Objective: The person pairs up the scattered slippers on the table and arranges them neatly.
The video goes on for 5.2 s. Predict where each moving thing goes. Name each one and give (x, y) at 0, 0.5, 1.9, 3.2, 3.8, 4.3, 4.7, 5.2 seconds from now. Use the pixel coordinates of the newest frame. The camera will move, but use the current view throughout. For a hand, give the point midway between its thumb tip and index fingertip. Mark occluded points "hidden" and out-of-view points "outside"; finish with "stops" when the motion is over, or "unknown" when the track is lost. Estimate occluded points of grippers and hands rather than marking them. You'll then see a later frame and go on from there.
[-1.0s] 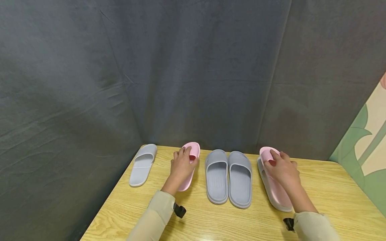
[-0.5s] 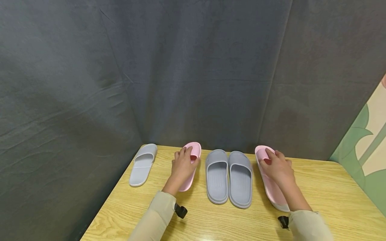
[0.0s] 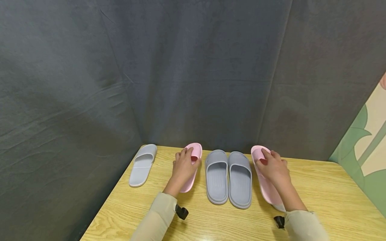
pink slipper: (267, 175) (262, 175) (244, 173) (234, 172) (228, 172) (225, 171) (221, 171) (218, 170)
right hand: (265, 155) (260, 154) (245, 153) (233, 152) (228, 152) (225, 151) (221, 151) (218, 151)

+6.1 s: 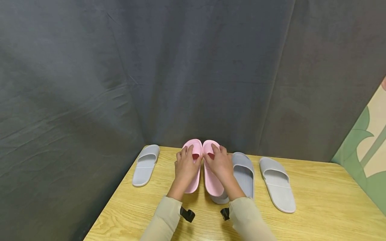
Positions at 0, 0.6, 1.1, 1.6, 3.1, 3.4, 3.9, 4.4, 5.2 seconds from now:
pink slipper: (192, 167) (188, 165) (185, 165) (181, 166) (177, 168) (176, 169) (176, 169) stops
pink slipper: (213, 168) (208, 167) (204, 167) (201, 167) (195, 169) (194, 170) (193, 171) stops
left hand: (201, 151) (197, 150) (194, 150) (191, 151) (186, 154) (186, 155) (185, 156) stops
right hand: (213, 150) (208, 149) (205, 149) (202, 149) (196, 153) (195, 154) (195, 155) (195, 156) (194, 158)

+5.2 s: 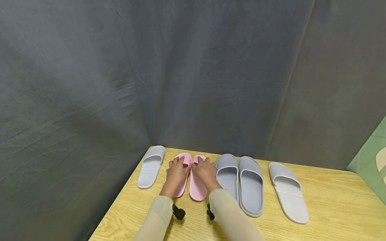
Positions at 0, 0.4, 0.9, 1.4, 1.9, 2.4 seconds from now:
left hand: (191, 161) (191, 162) (190, 163) (190, 163) (188, 158) (185, 156)
right hand: (200, 161) (199, 162) (199, 162) (200, 161) (203, 157) (210, 154)

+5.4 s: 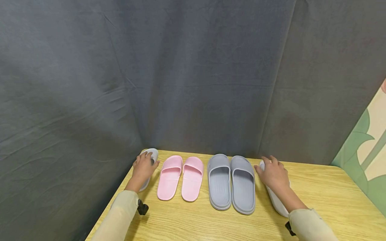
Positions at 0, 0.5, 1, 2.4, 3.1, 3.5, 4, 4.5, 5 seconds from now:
right hand: (264, 162) (268, 166) (269, 169) (270, 170) (272, 167) (273, 165) (272, 164) unknown

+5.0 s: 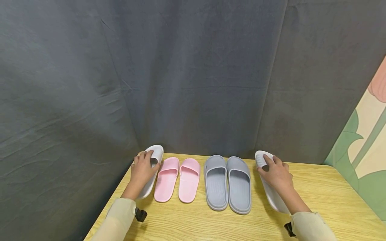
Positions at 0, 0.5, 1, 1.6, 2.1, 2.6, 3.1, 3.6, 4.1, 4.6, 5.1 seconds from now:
light gray slipper: (150, 171) (153, 172) (156, 174) (162, 174) (168, 175) (172, 175) (175, 176) (179, 176) (182, 176) (185, 177) (189, 177)
light gray slipper: (273, 181) (269, 181) (267, 181) (262, 181) (259, 181) (256, 181) (253, 181) (249, 181) (246, 180) (243, 180) (241, 180)
left hand: (161, 157) (166, 157) (168, 159) (173, 158) (178, 159) (183, 160) (185, 160) (189, 160) (192, 160) (196, 161) (200, 161)
right hand: (266, 162) (263, 161) (261, 161) (256, 161) (253, 160) (251, 161) (248, 160) (245, 160) (242, 159) (240, 159) (237, 159)

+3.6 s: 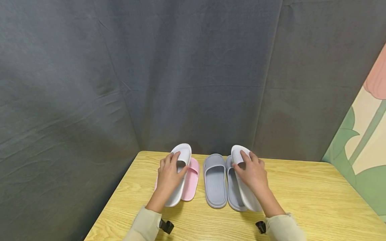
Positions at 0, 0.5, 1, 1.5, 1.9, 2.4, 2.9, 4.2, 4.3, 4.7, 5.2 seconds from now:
light gray slipper: (178, 175) (181, 175) (185, 175) (188, 176) (191, 175) (194, 176) (198, 176) (209, 175) (210, 175) (214, 174) (221, 174)
light gray slipper: (247, 178) (244, 178) (242, 177) (240, 177) (238, 177) (236, 177) (234, 177) (236, 176) (237, 176) (241, 175) (248, 175)
left hand: (188, 159) (191, 159) (195, 159) (199, 159) (201, 159) (205, 159) (208, 160) (219, 158) (220, 158) (225, 157) (233, 157)
right hand: (243, 158) (240, 157) (238, 157) (236, 157) (234, 157) (232, 157) (230, 157) (234, 156) (235, 156) (238, 155) (245, 156)

